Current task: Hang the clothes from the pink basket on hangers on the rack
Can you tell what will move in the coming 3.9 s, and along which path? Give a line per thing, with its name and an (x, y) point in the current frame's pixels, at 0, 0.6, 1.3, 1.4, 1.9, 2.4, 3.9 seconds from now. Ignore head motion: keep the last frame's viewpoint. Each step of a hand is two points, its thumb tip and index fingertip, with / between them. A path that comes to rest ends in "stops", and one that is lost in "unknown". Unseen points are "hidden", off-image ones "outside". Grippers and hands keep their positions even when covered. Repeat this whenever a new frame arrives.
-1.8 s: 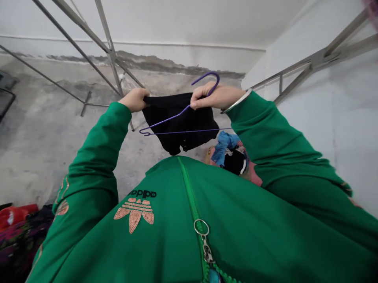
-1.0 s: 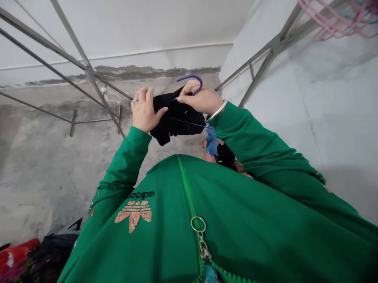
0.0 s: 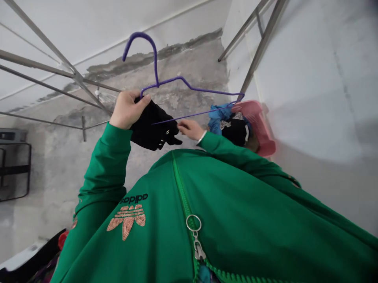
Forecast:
black buttoned cardigan: (154, 128) (155, 124) (153, 112) (151, 111) (142, 115) (157, 124) (149, 146)
purple hanger: (167, 95) (157, 101) (123, 96) (120, 93) (123, 90) (138, 97) (123, 122)
right hand: (179, 126)/(179, 126) (167, 110)/(162, 106) (188, 82)/(186, 79) (185, 95)/(181, 85) (171, 99)/(165, 93) (186, 99)/(184, 100) (176, 148)/(179, 139)

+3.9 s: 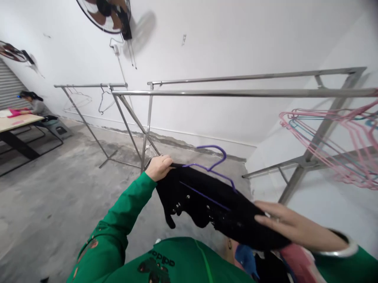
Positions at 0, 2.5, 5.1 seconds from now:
black buttoned cardigan: (204, 200) (140, 129) (140, 129)
purple hanger: (207, 173) hidden (138, 101)
black top with white lace collar: (272, 267) (285, 260) (168, 177)
left hand: (172, 163)/(171, 162) (198, 256)/(196, 259) (154, 171)/(158, 162)
right hand: (252, 212)/(244, 209) (257, 262)/(272, 273) (215, 142)/(216, 142)

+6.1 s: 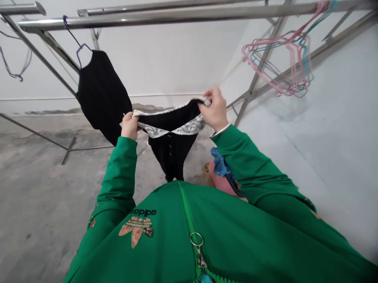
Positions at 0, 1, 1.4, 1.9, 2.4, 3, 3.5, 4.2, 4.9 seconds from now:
black top with white lace collar: (171, 138) (163, 165) (174, 154) (188, 143) (190, 127) (187, 126) (210, 131) (197, 133) (199, 135)
pink hanger: hidden hidden hidden (288, 37) (237, 124) (211, 128) (211, 120) (217, 111) (190, 119)
left hand: (139, 117)/(139, 116) (156, 152)/(155, 155) (168, 141)/(170, 142) (178, 127)/(178, 128) (179, 102)/(178, 107) (203, 126)/(199, 125) (204, 121)/(199, 122) (210, 108)/(201, 110) (194, 117)/(188, 118)

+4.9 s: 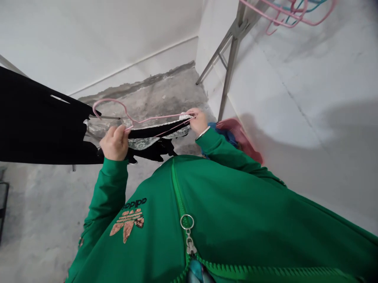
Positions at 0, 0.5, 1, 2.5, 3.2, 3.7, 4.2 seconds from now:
black top with white lace collar: (152, 141) (162, 140) (150, 141) (161, 137) (156, 139) (135, 153) (62, 139)
pink hanger: (135, 126) (140, 130) (127, 126) (144, 106) (144, 112) (75, 106) outside
left hand: (129, 131)/(127, 129) (141, 131)/(137, 135) (125, 124)/(123, 130) (123, 128)/(122, 120) (107, 129)/(112, 127) (90, 156)/(87, 149) (104, 189)/(107, 185)
right hand: (188, 118)/(185, 116) (200, 116)/(193, 110) (181, 119)/(176, 113) (181, 104)/(177, 100) (186, 120)/(186, 125) (134, 120)/(132, 121) (36, 114)/(45, 116)

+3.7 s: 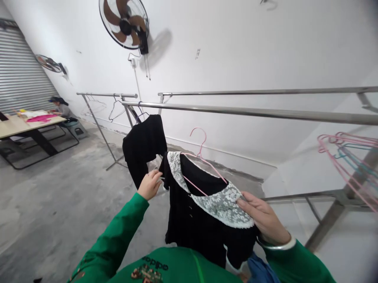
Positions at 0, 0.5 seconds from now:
black top with white lace collar: (201, 216) (163, 159)
pink hanger: (199, 157) (164, 123)
left hand: (160, 180)/(163, 173) (131, 209)/(134, 207)
right hand: (236, 199)/(226, 194) (171, 142)/(171, 145)

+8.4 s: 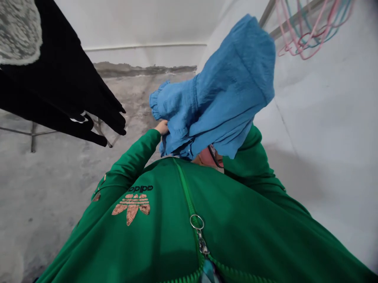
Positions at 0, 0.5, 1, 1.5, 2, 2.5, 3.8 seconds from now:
blue garment: hidden (168, 125) (154, 118) (153, 120) (166, 134) (165, 132) (147, 127)

